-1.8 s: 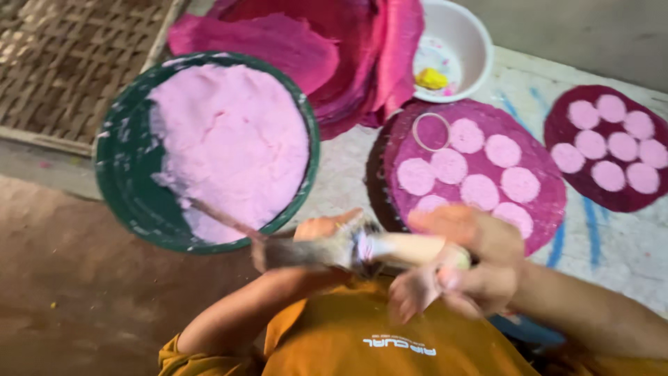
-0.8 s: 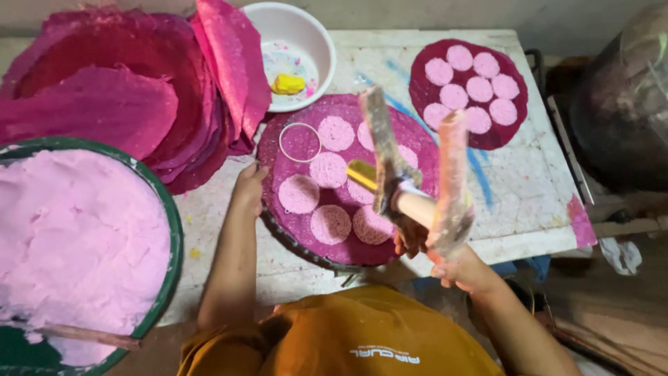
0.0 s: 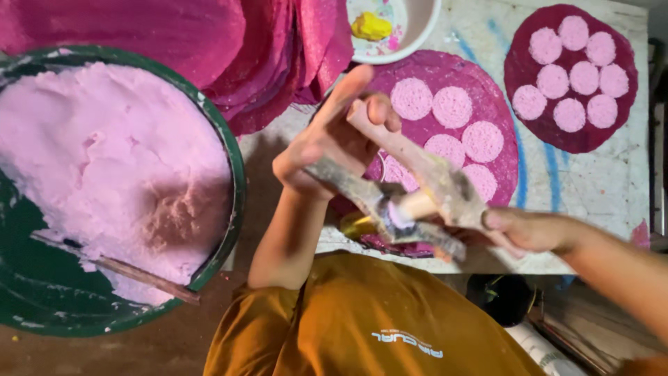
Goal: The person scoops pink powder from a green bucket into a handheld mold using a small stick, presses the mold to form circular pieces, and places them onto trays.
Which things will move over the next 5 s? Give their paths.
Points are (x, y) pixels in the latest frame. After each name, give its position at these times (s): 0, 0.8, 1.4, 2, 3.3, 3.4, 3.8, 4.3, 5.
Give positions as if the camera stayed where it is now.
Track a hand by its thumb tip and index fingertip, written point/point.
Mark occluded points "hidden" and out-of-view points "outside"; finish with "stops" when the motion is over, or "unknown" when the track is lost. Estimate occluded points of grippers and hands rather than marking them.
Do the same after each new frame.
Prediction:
wooden-handled press mold with brass barrel: (388, 212) (356, 163) (357, 145) (358, 145) (301, 58) (283, 58) (241, 60) (277, 59) (277, 59)
wooden-handled press plunger: (451, 193) (396, 133) (391, 127) (392, 123) (314, 55) (260, 49) (216, 78) (252, 74) (252, 74)
thin white ring: (397, 170) (397, 170) (397, 170) (397, 170) (293, 204) (281, 218) (286, 217) hidden hidden
left hand: (309, 147)/(365, 85) (275, 87)/(291, 78) (278, 63)/(295, 61) (287, 64)/(307, 62) (310, 217)/(264, 183) (302, 222)/(264, 192) (292, 215)/(278, 191) (345, 126)/(340, 110) (357, 115)/(350, 110)
right hand: (487, 208)/(438, 229) (437, 156)/(434, 193) (421, 151)/(428, 184) (424, 143)/(427, 182) (338, 121)/(342, 104) (289, 104)/(310, 83) (285, 112)/(288, 82) (511, 155)/(526, 141) (513, 154)/(525, 137)

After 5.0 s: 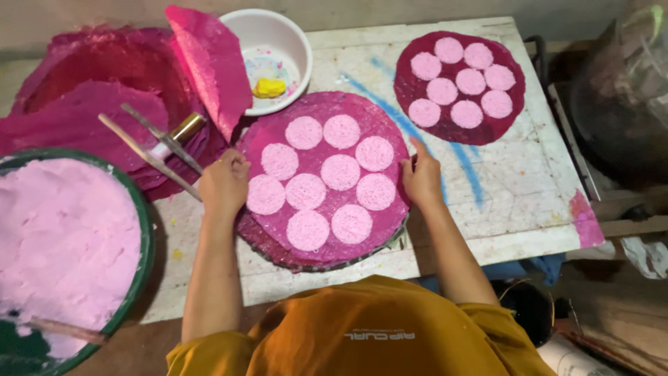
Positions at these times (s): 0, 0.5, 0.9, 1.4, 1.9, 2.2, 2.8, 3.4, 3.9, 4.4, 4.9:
wooden-handled press mold with brass barrel: (170, 141) (170, 141) (170, 141) (170, 141) (170, 141) (170, 141) (170, 141) (174, 126) (295, 142) (268, 181) (274, 179)
wooden-handled press plunger: (152, 159) (152, 159) (152, 159) (152, 159) (152, 159) (152, 159) (152, 159) (152, 121) (314, 127) (271, 151) (276, 154)
thin white ring: hidden hidden (222, 262) (222, 262) (222, 262) (222, 262) (222, 262) (233, 245) (278, 192) stops
round magenta sheet with pink discs: (325, 175) (460, 149) (481, 160) (501, 159) (488, 156) (482, 154) (492, 160) stops
left hand: (248, 164)/(241, 162) (397, 101)/(391, 98) (446, 102)/(445, 99) (306, 157)/(305, 144) (253, 211)/(251, 201) (256, 205)/(255, 195) (225, 247)/(210, 234) (213, 247)/(206, 245) (262, 169)/(255, 157) (169, 136)/(195, 135) (198, 140)/(214, 144)
right hand: (404, 159)/(407, 142) (550, 145)/(553, 143) (569, 171)/(577, 162) (459, 207)/(466, 201) (455, 211)/(458, 209) (453, 202)/(456, 202) (314, 175)/(312, 161) (181, 160)/(183, 128) (340, 154)/(337, 179) (313, 158)/(342, 191) (306, 161)/(334, 182)

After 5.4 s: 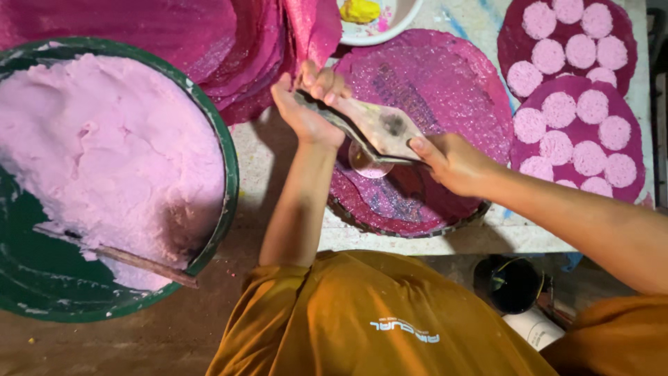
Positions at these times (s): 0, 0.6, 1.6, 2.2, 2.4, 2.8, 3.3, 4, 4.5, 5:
wooden-handled press mold with brass barrel: (374, 149) (388, 133) (461, 146) (496, 162) (499, 164) (522, 164) (409, 313) outside outside outside
wooden-handled press plunger: (390, 125) (408, 111) (492, 153) (524, 172) (527, 173) (552, 175) (484, 335) (223, 340) outside outside
thin white ring: (371, 157) (371, 157) (365, 164) (362, 161) (361, 160) (372, 114) (358, 100) stops
small wooden stick: (127, 258) (127, 258) (127, 258) (127, 258) (127, 258) (127, 258) (127, 258) (138, 259) (146, 260) (156, 161)
left hand: (289, 73)/(311, 86) (304, 56)/(329, 71) (355, 191)/(368, 169) (375, 190)/(351, 134) (374, 192)/(353, 138) (395, 160)/(376, 88) (426, 313)/(429, 287) (99, 354)/(133, 336) outside outside
right hand: (416, 138)/(430, 169) (430, 127)/(435, 139) (501, 189)/(458, 186) (524, 207)/(478, 198) (527, 209)/(480, 200) (541, 214)/(498, 195) (496, 339)/(495, 276) (266, 268)/(254, 257) (57, 291)/(63, 268) (124, 210)/(108, 198)

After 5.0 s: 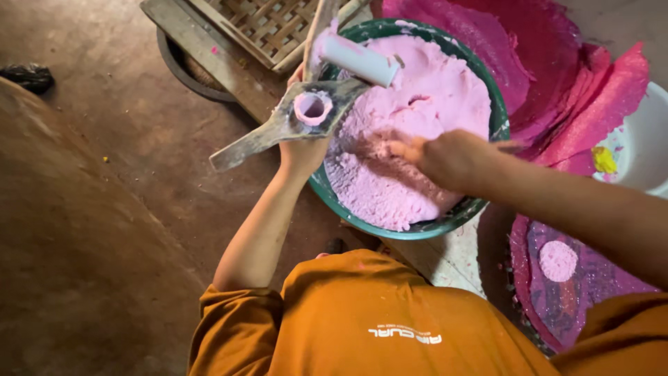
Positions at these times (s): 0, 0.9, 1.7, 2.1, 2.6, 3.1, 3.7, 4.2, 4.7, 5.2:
wooden-handled press mold with brass barrel: (311, 109) (357, 143) (371, 142) (365, 144) (362, 111) (378, 105) (370, 131) (360, 137) (345, 118) (344, 94)
wooden-handled press plunger: (326, 47) (412, 91) (433, 108) (427, 102) (405, 35) (403, 17) (425, 90) (415, 102) (380, 51) (364, 27)
small wooden stick: (438, 149) (488, 164) (500, 163) (551, 168) (442, 99) (435, 147) (484, 154) (524, 154) (401, 127) (397, 171)
left hand: (341, 101)/(317, 69) (388, 147)/(386, 103) (406, 160)/(401, 113) (394, 156)/(395, 99) (387, 101)/(384, 74) (382, 104)/(380, 70) (396, 141)/(395, 90) (378, 152)/(385, 114) (357, 104)/(353, 78) (356, 101)/(348, 62)
right hand: (428, 165)/(416, 149) (516, 176)/(495, 156) (453, 174)/(447, 157) (494, 182)/(482, 163) (477, 149)/(467, 109) (442, 166)/(444, 142) (426, 157)/(422, 143) (443, 163)/(442, 154) (433, 167)/(424, 123) (410, 183)/(399, 165)

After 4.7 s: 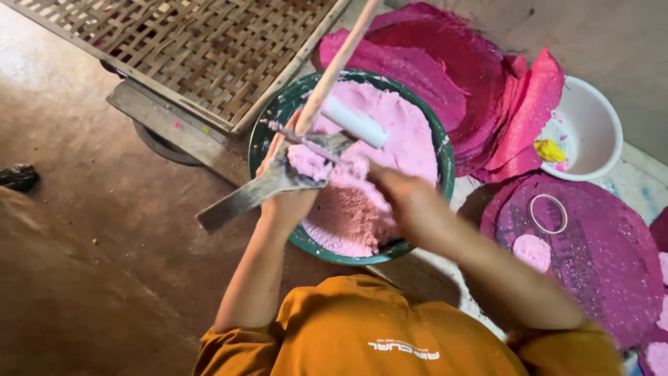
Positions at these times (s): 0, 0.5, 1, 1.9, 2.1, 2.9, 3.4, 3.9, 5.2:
wooden-handled press mold with brass barrel: (301, 165) (297, 143) (407, 207) (612, 297) (652, 287) outside (633, 283) (616, 262) (603, 251)
wooden-handled press plunger: (318, 102) (302, 84) (505, 161) outside outside outside outside outside (639, 240)
thin white ring: (548, 213) (548, 213) (548, 213) (548, 213) (548, 213) (568, 244) (596, 247) stops
small wooden stick: (350, 165) (362, 202) (367, 211) (375, 227) stops
left hand: (308, 151)/(301, 129) (310, 147)/(294, 116) (405, 244)/(421, 219) (637, 327)/(648, 303) (601, 269)/(619, 240) (543, 271)/(563, 259) (616, 185)/(663, 190) (583, 181)/(604, 168) (555, 165)/(576, 167)
right hand: (385, 196)/(367, 159) (374, 212)/(361, 196) (502, 191)/(448, 141) outside outside/(661, 328) outside outside/(622, 329) outside/(652, 301) (656, 265)/(643, 305)

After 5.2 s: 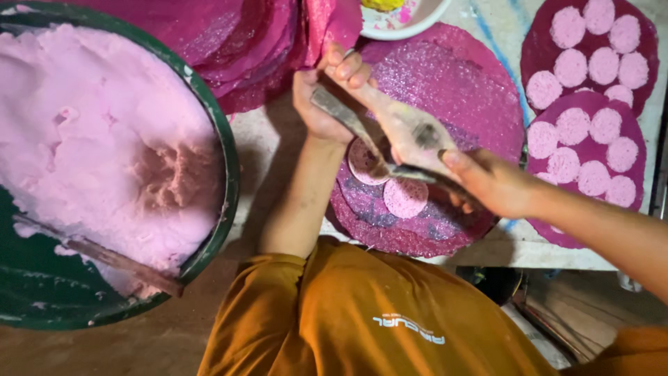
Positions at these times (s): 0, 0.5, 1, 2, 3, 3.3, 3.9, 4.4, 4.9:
wooden-handled press mold with brass barrel: (388, 162) (384, 141) (465, 114) (400, 113) (381, 103) (391, 88) (401, 88) (475, 97) (533, 178)
wooden-handled press plunger: (421, 134) (416, 125) (524, 130) (431, 86) (399, 79) (413, 65) (428, 71) (501, 103) (554, 189)
thin white ring: (371, 161) (371, 161) (377, 158) (383, 112) (383, 112) (383, 112) (383, 112) (392, 117) (389, 128)
left hand: (305, 66)/(326, 60) (306, 44)/(333, 40) (379, 189)/(373, 121) (295, 17)/(331, 33) (286, 9)/(312, 29) outside/(323, 14) (331, 22)/(372, 46) (364, 121)/(374, 90) (387, 144)/(366, 82)
right hand: (445, 154)/(447, 194) (443, 145)/(439, 171) (543, 184)/(487, 173) (456, 100)/(464, 144) (424, 93)/(434, 115) (436, 82)/(448, 107) (451, 88)/(453, 110) (511, 140)/(467, 148) (550, 226)/(500, 203)

